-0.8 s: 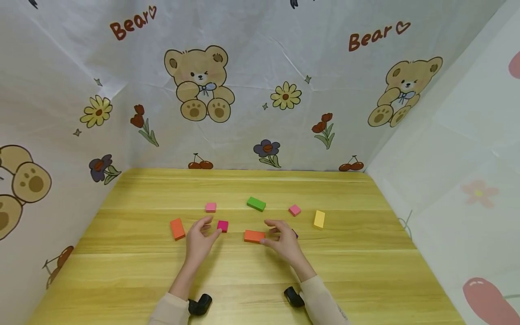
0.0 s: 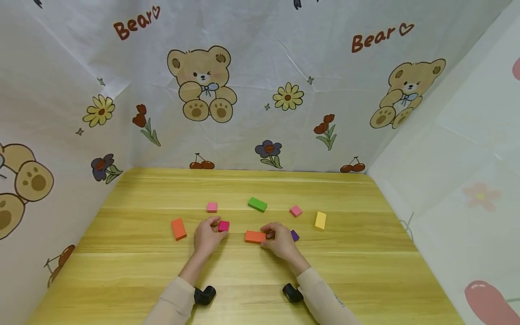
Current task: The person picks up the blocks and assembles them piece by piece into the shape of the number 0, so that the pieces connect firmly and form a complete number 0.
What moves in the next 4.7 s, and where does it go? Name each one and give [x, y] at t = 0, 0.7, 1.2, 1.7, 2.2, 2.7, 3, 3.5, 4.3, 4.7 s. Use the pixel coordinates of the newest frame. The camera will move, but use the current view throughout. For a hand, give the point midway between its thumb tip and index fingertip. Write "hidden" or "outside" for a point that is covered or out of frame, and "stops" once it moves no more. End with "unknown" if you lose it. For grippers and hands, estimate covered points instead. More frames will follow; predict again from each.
magenta square block: [224, 226] [225, 227] [224, 226] [225, 226] [224, 241] [224, 261] [227, 264] [229, 268] stops
orange rectangular block: [255, 237] [256, 237] [256, 236] [256, 235] [256, 248] [251, 269] [249, 275] stops
left hand: [227, 226] [226, 229] [226, 228] [227, 230] [225, 244] [227, 265] [230, 269] [232, 272] [231, 280] [231, 280]
right hand: [264, 239] [264, 240] [264, 239] [265, 238] [266, 251] [261, 271] [259, 277] [260, 280] stops

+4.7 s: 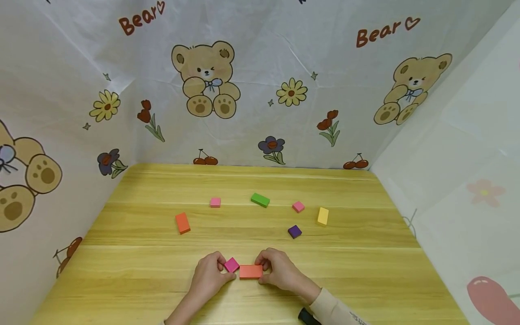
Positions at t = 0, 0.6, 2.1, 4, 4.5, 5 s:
purple square block: [294, 232] [294, 232] [294, 231] [272, 263] stops
right hand: [261, 276] [263, 272] [298, 233] [276, 267] [273, 268] [272, 269]

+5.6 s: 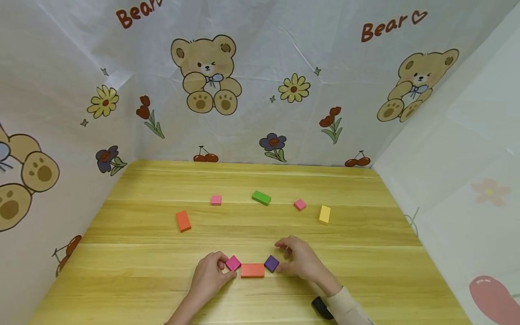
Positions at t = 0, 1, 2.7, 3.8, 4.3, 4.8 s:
yellow rectangular block: [325, 214] [325, 214] [320, 213] [299, 222] [284, 231] [277, 238]
right hand: [279, 258] [331, 212] [326, 214] [304, 224] [289, 233] [281, 241]

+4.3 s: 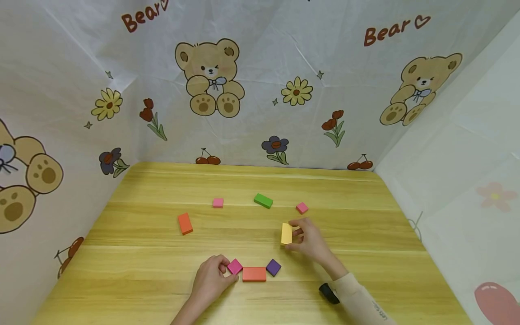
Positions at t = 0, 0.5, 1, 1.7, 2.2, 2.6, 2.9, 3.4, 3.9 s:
yellow rectangular block: [286, 234] [279, 241] [277, 244] stops
right hand: [291, 237] [283, 245] [282, 247] [281, 250] [283, 249] [285, 243] [284, 250] [280, 255] [279, 256]

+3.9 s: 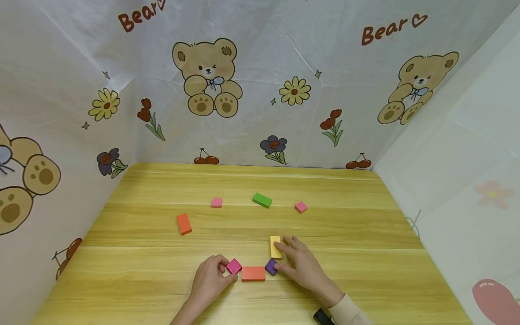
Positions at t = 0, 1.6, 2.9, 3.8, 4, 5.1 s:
orange rectangular block: [184, 224] [184, 224] [184, 224] [185, 224] [185, 224] [206, 228]

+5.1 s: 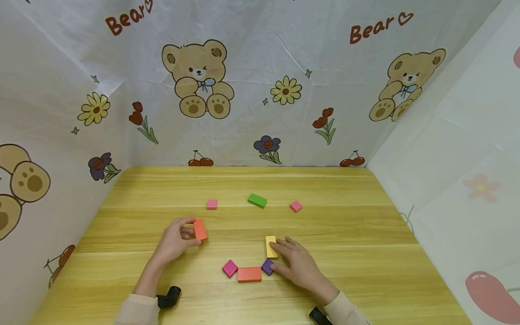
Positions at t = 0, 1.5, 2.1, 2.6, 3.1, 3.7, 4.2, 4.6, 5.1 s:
orange rectangular block: [200, 230] [226, 246] stops
left hand: [200, 232] [227, 248] [227, 250] [226, 250] [226, 250] [234, 255] [233, 259] stops

